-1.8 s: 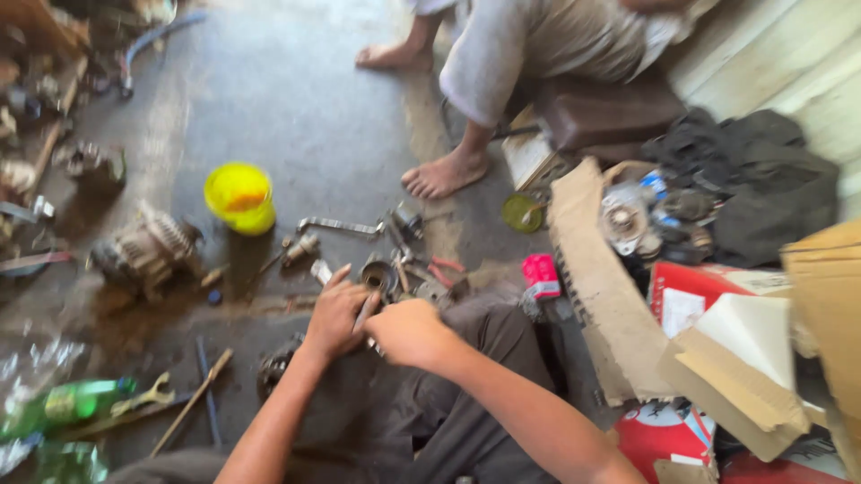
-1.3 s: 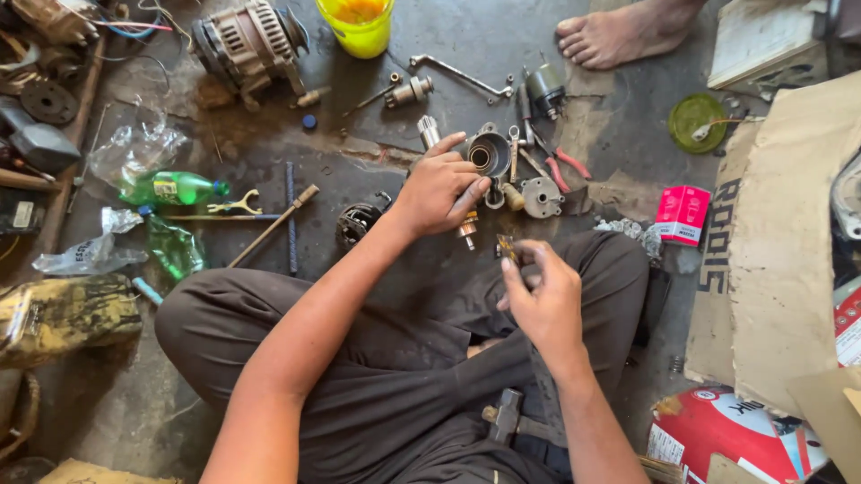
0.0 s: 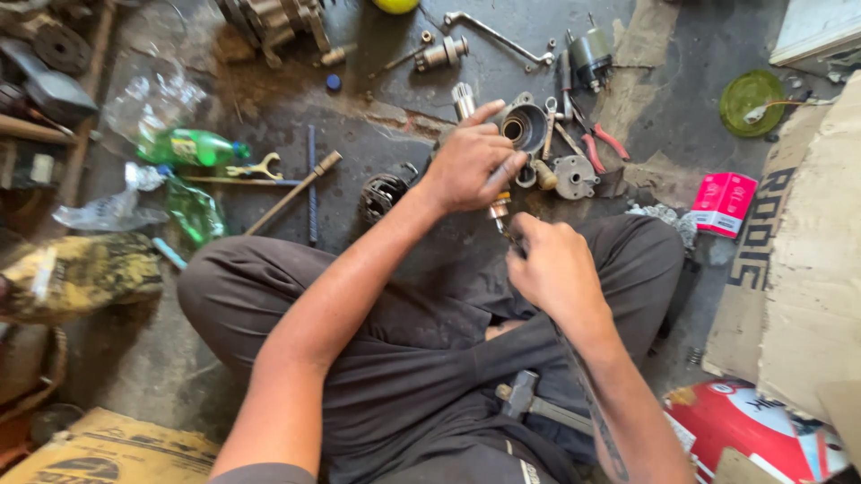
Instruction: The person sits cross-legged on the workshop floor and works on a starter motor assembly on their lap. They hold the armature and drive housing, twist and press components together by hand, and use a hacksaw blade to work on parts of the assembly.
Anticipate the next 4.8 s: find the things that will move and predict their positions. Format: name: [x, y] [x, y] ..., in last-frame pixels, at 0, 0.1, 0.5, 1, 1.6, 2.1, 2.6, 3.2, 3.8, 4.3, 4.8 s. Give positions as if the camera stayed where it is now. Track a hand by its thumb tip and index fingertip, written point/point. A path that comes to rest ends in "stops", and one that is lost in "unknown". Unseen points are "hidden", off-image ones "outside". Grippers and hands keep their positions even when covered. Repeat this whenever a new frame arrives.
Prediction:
hacksaw blade: [570, 355] [574, 358] [559, 334] [562, 344] [570, 330] [566, 330] [571, 328] [575, 333] [617, 359] [578, 325] [580, 326]
left hand: [522, 162]/[506, 172] [522, 164]/[505, 173] [515, 171]/[504, 174] [518, 166]/[505, 171] [518, 163]/[509, 164] [524, 164]/[515, 165] [527, 164]/[517, 165] [529, 164]/[518, 167] [522, 167]/[516, 166] [521, 167]/[522, 163] [524, 168]/[524, 164]
right hand: [510, 251]/[512, 234] [515, 245]/[518, 228] [512, 232]/[519, 223] [508, 236]/[517, 226] [537, 230]/[549, 209] [516, 226]/[522, 212] [518, 228]/[520, 207] [518, 227]/[520, 210] [572, 255]/[581, 226] [524, 224]/[525, 200] [523, 225]/[525, 200]

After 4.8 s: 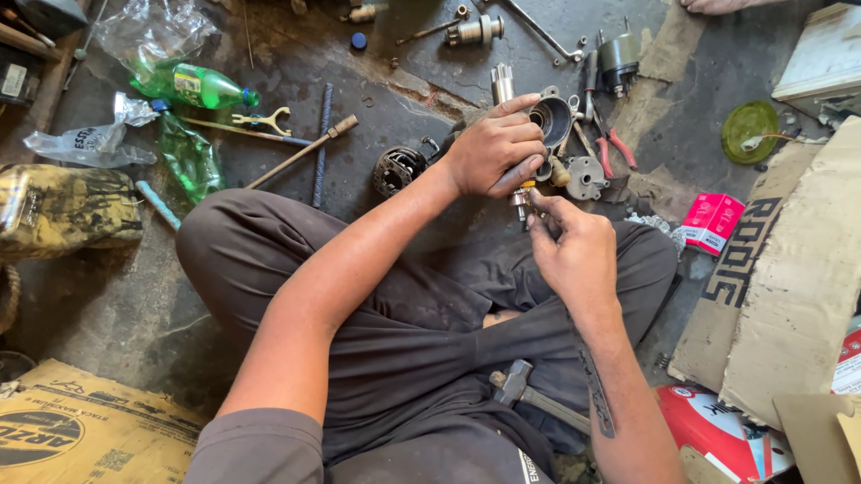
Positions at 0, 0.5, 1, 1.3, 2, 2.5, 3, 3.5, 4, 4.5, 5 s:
hacksaw blade: [574, 323] [576, 322] [571, 323] [585, 338] [572, 325] [574, 322] [576, 325] [576, 370] [560, 326] [554, 329] [552, 334]
left hand: [540, 162]/[539, 158] [540, 161]/[539, 157] [538, 160]/[536, 157] [537, 158]/[533, 155] [537, 161]/[538, 157] [539, 162]/[539, 158] [542, 161]/[539, 156] [539, 163]/[539, 155] [530, 169]/[540, 153] [532, 171]/[542, 154] [530, 181]/[532, 163]
right hand: [532, 219]/[537, 194] [531, 218]/[534, 196] [527, 222]/[529, 198] [531, 231]/[531, 207] [534, 222]/[539, 201] [533, 224]/[538, 201] [529, 217]/[532, 204] [539, 269]/[547, 245] [535, 225]/[547, 209] [530, 225]/[536, 215] [527, 226]/[530, 221]

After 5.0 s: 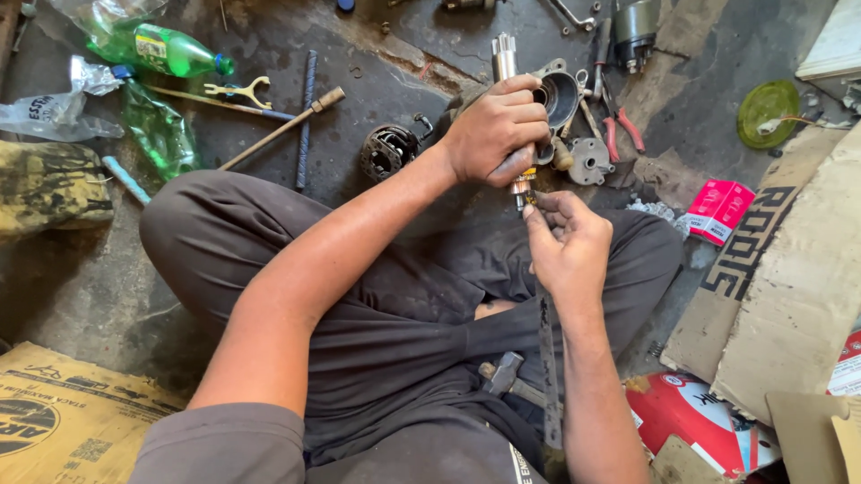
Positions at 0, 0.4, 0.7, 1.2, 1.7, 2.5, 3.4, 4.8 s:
hacksaw blade: [546, 323] [554, 324] [531, 317] [576, 322] [542, 315] [537, 309] [571, 308] [573, 311]
right hand: [525, 209]/[529, 203] [527, 204]/[532, 194] [526, 205]/[531, 194] [537, 198]/[544, 192] [531, 208]/[537, 203] [535, 199]/[541, 199] stops

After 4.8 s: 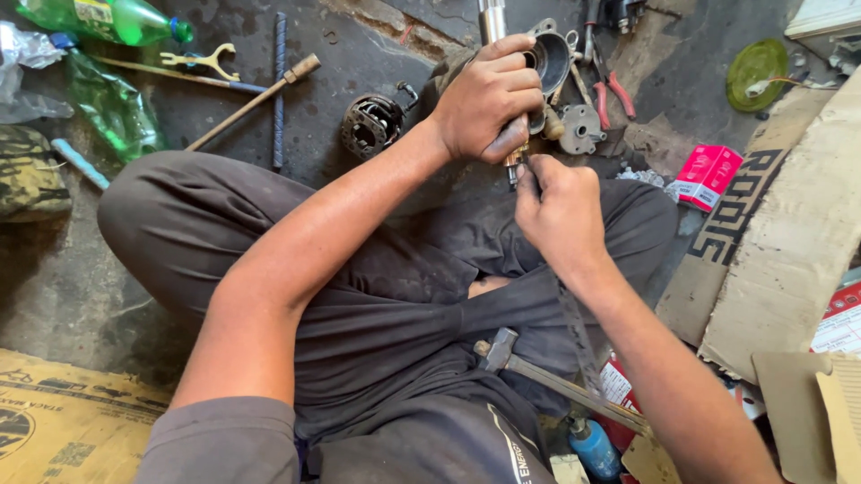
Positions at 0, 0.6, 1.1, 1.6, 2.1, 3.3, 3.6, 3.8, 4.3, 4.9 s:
hacksaw blade: [562, 285] [612, 280] [569, 274] [604, 260] [611, 265] [600, 241] [658, 238] [617, 243] [611, 241] [623, 258]
left hand: [525, 132]/[527, 106] [524, 131]/[527, 106] [523, 128]/[527, 105] [508, 121]/[529, 92] [512, 126]/[532, 94] [530, 116]/[539, 90] [530, 117]/[541, 90] [532, 118]/[542, 92] [527, 122]/[542, 94] [529, 124]/[542, 94]
right hand: [520, 168]/[525, 168] [527, 158]/[531, 171] [548, 157]/[541, 160] [532, 165]/[539, 161] [527, 166]/[538, 161] [528, 159]/[536, 154] [530, 152]/[546, 156] [533, 155]/[544, 153] [560, 156]/[567, 138] [537, 160]/[551, 157]

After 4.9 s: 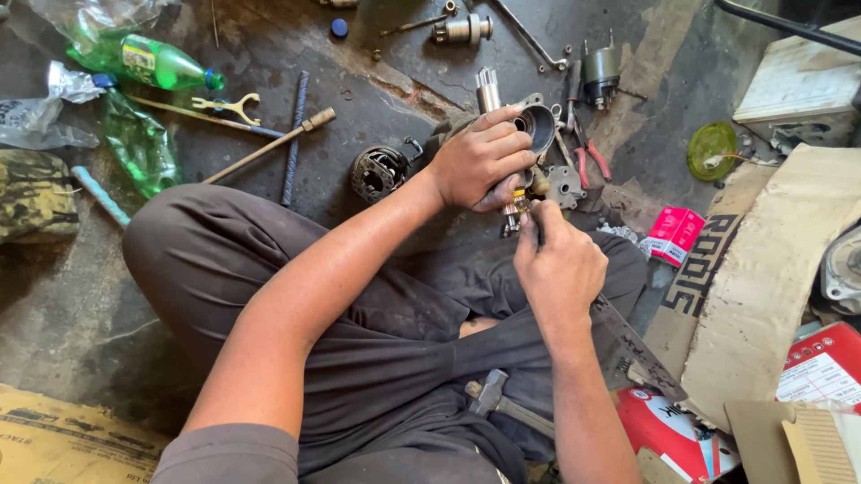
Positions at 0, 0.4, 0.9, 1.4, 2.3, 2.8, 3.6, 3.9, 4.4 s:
hacksaw blade: [601, 307] [624, 292] [625, 331] [604, 293] [623, 299] [615, 315] [593, 302] [593, 303] [594, 315]
left hand: [517, 183]/[529, 158] [515, 181]/[524, 158] [502, 174]/[522, 151] [506, 176]/[521, 153] [509, 180]/[521, 154] [525, 159]/[520, 150] [513, 172]/[504, 154] stops
right hand: [524, 215]/[537, 212] [525, 215]/[536, 213] [549, 244]/[569, 219] [519, 210]/[528, 205] [518, 229]/[525, 229] [543, 221]/[557, 211] [515, 212]/[527, 206] [517, 213]/[528, 205] [510, 216]/[518, 218]

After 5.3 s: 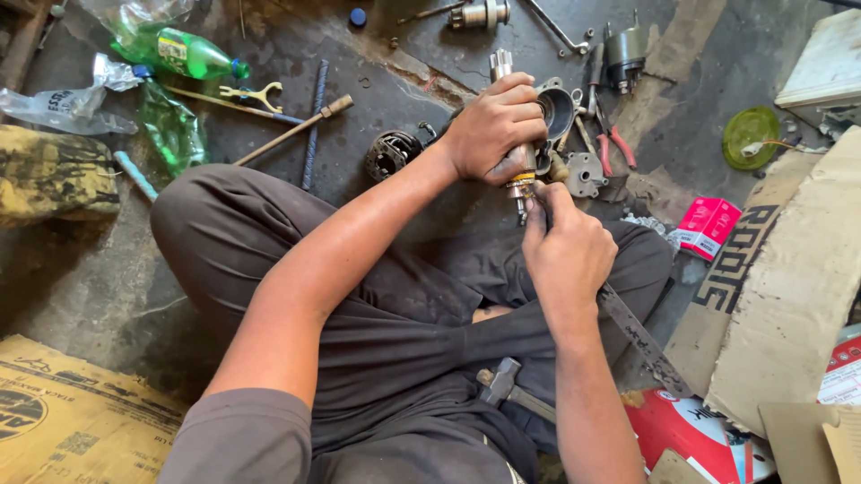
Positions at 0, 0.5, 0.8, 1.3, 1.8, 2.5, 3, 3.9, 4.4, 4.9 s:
hacksaw blade: [607, 296] [616, 297] [634, 292] [630, 301] [617, 293] [629, 295] [629, 298] [631, 301] [625, 285] [630, 286]
right hand: [531, 200]/[542, 192] [533, 201]/[543, 195] [533, 210]/[543, 209] [551, 207]/[565, 198] [535, 198]/[545, 195] [540, 199]/[551, 198] [537, 200]/[547, 200] [557, 203]/[567, 191] [540, 196]/[550, 189] [535, 194]/[544, 188]

